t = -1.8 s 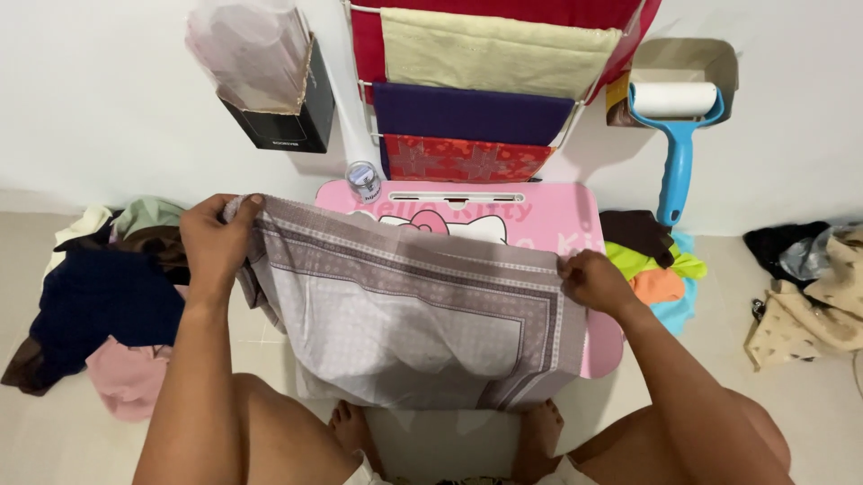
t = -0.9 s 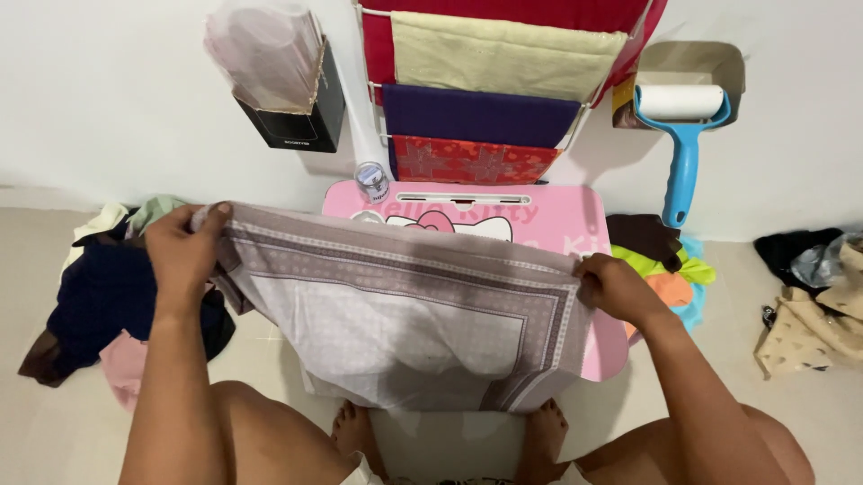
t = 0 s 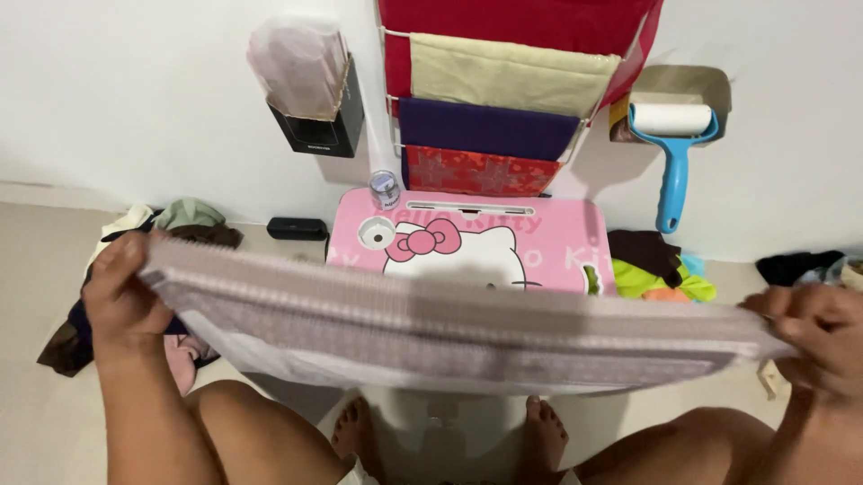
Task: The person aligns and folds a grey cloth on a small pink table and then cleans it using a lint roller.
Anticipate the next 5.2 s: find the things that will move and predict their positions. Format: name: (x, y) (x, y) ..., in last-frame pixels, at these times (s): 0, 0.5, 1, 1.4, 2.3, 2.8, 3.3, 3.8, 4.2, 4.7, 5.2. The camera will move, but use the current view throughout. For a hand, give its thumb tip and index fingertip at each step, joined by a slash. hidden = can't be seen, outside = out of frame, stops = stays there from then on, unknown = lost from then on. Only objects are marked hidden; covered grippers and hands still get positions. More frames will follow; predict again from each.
grey patterned cloth with mauve border: (438, 344) (417, 335) (421, 318) (420, 315) (455, 344) (460, 337) (452, 326) (453, 324) (475, 334) (473, 374) (438, 341)
left hand: (139, 253)/(139, 262) (185, 216)/(182, 223) (185, 215)/(181, 219) (185, 215)/(183, 217) (164, 278)/(164, 288) (235, 236)/(237, 234) (234, 228)/(235, 232) (242, 226)/(239, 235) (210, 292)/(215, 304) (431, 286)/(422, 283) (470, 234)/(475, 227)
right hand: (782, 323)/(807, 339) (712, 311)/(688, 314) (677, 304)/(679, 282) (691, 289)/(693, 286) (840, 325)/(844, 328) (787, 285)/(789, 288) (750, 269)/(752, 277) (755, 264)/(756, 268) (806, 280)/(806, 279) (634, 290)/(629, 280) (484, 325)/(474, 311)

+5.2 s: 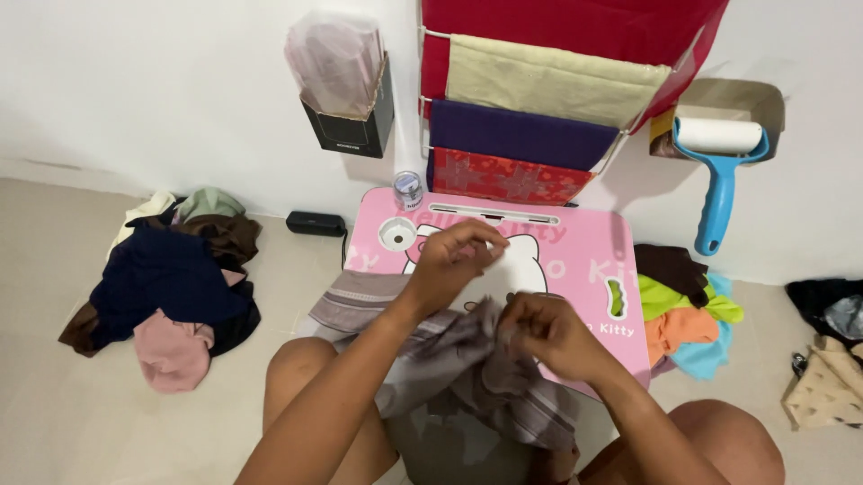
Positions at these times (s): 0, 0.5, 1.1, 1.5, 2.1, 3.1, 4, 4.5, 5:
grey patterned cloth with mauve border: (458, 361) (448, 363) (470, 353) (483, 353) (503, 380) (504, 371) (542, 464) (545, 404) (535, 376)
left hand: (499, 252)/(504, 245) (456, 233)/(487, 224) (528, 295)/(553, 242) (563, 303)/(566, 292) (565, 301)/(568, 296) (554, 306)/(554, 278) (627, 421)/(653, 382) (545, 326)/(555, 327) (518, 318)/(525, 317)
right hand: (506, 347)/(497, 331) (516, 332)/(511, 329) (552, 306)/(552, 298) (584, 307)/(584, 300) (582, 339)/(595, 332) (555, 314)/(569, 312) (685, 429)/(677, 437) (643, 317)/(638, 325) (638, 297)/(648, 295)

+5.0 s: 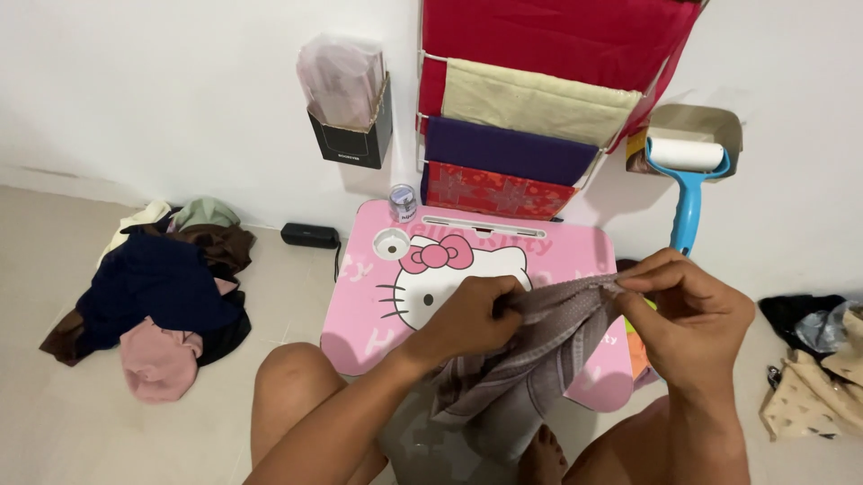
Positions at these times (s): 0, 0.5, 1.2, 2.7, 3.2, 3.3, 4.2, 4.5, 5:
grey patterned cloth with mauve border: (526, 366) (546, 376) (552, 363) (519, 338) (502, 347) (498, 346) (482, 334) (479, 332) (492, 335)
left hand: (509, 314)/(515, 313) (472, 317)/(482, 314) (378, 272)/(393, 270) (311, 239)/(312, 237) (308, 254)/(320, 245) (313, 254)/(325, 243) (289, 238)/(307, 232) (291, 240)/(306, 231) (309, 248)/(320, 236)
right hand: (618, 290)/(627, 286) (715, 335)/(741, 324) (823, 304)/(828, 304) unknown

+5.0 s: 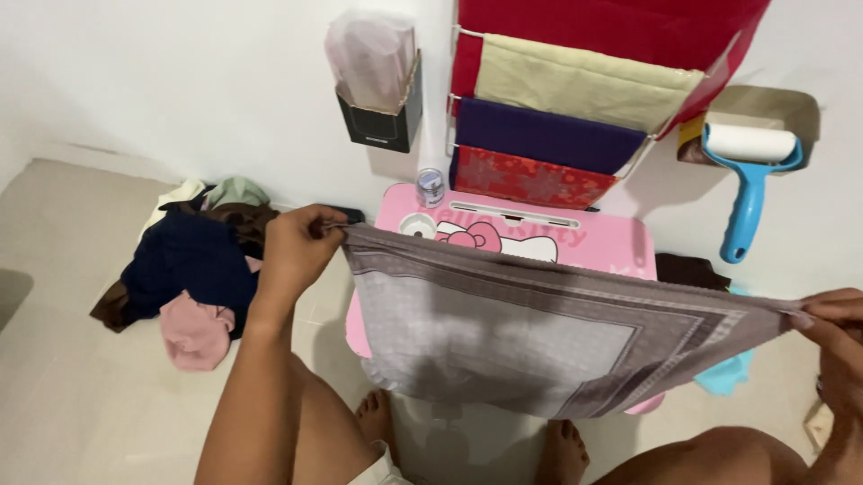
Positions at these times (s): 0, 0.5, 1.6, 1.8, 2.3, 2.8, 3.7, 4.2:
grey patterned cloth with mauve border: (519, 330) (540, 346) (542, 344) (542, 345) (522, 348) (512, 346) stops
left hand: (335, 233)/(345, 222) (345, 238)/(348, 230) (332, 254)/(357, 263) (323, 260)/(344, 271) (303, 263)/(295, 263) (316, 234)/(304, 240) (316, 243)/(306, 242) (298, 237)/(292, 233)
right hand: (796, 314)/(813, 309) (590, 434)/(594, 420) (849, 310)/outside (857, 310)/outside outside (816, 312)/(835, 291) (831, 328)/(844, 322) (852, 342)/(859, 334)

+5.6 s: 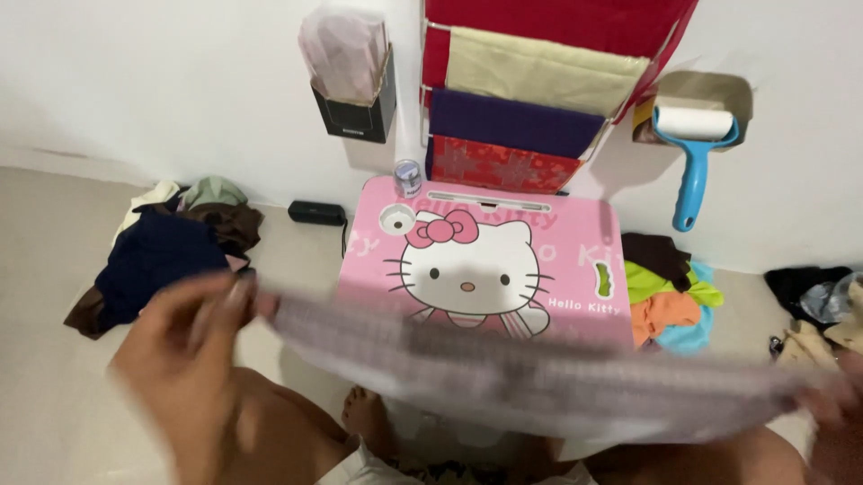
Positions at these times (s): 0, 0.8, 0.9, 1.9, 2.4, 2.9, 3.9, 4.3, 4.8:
grey patterned cloth with mauve border: (519, 377) (471, 266) (471, 267) (474, 292) (477, 292) (483, 287) (478, 281) (481, 279) (485, 272)
left hand: (248, 284)/(238, 277) (374, 205)/(372, 186) (375, 204)/(373, 185) (372, 230)/(369, 209) (367, 229)/(376, 225) (402, 263)/(386, 240) (425, 258)/(407, 234) (415, 263)/(400, 241) (414, 241)/(407, 222)
right hand: (786, 421)/(848, 361) (590, 223)/(594, 221) (589, 221)/(593, 218) (596, 248)/(600, 246) (589, 239)/(593, 239) (549, 279)/(573, 259) (546, 289)/(569, 264) (534, 277)/(558, 253) (528, 250)/(553, 225)

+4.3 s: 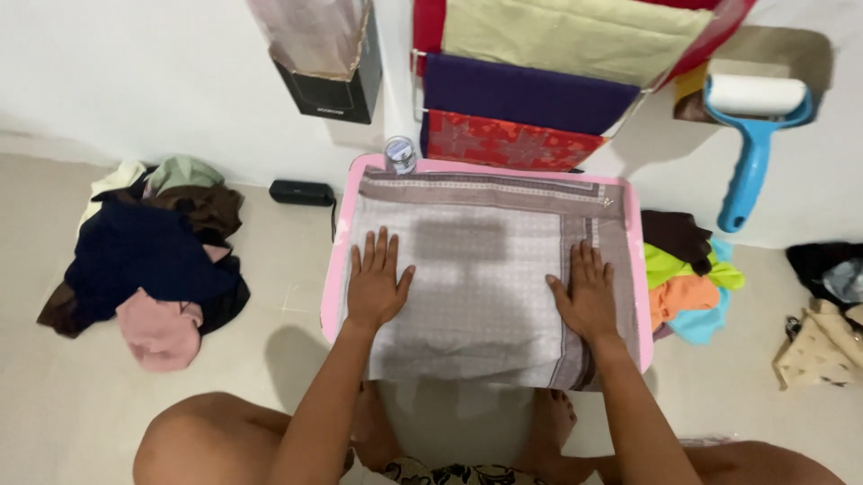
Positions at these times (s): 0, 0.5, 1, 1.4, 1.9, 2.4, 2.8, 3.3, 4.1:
grey patterned cloth with mauve border: (488, 280) (492, 271) (489, 269) (487, 265) (490, 263) (490, 256) (495, 258) (491, 262) (483, 259)
left hand: (414, 265)/(395, 238) (412, 238)/(403, 215) (441, 272)/(426, 240) (439, 255)/(425, 226) (440, 276)/(427, 245) (435, 265)/(424, 235) (417, 279)/(405, 247) (418, 284)/(403, 253) (431, 289)/(412, 256)
right hand: (547, 276)/(574, 247) (540, 245)/(569, 216) (525, 290)/(549, 256) (559, 270)/(585, 242) (478, 288)/(498, 251) (540, 271)/(568, 238) (503, 296)/(528, 258) (549, 294)/(574, 260) (578, 323)/(604, 290)

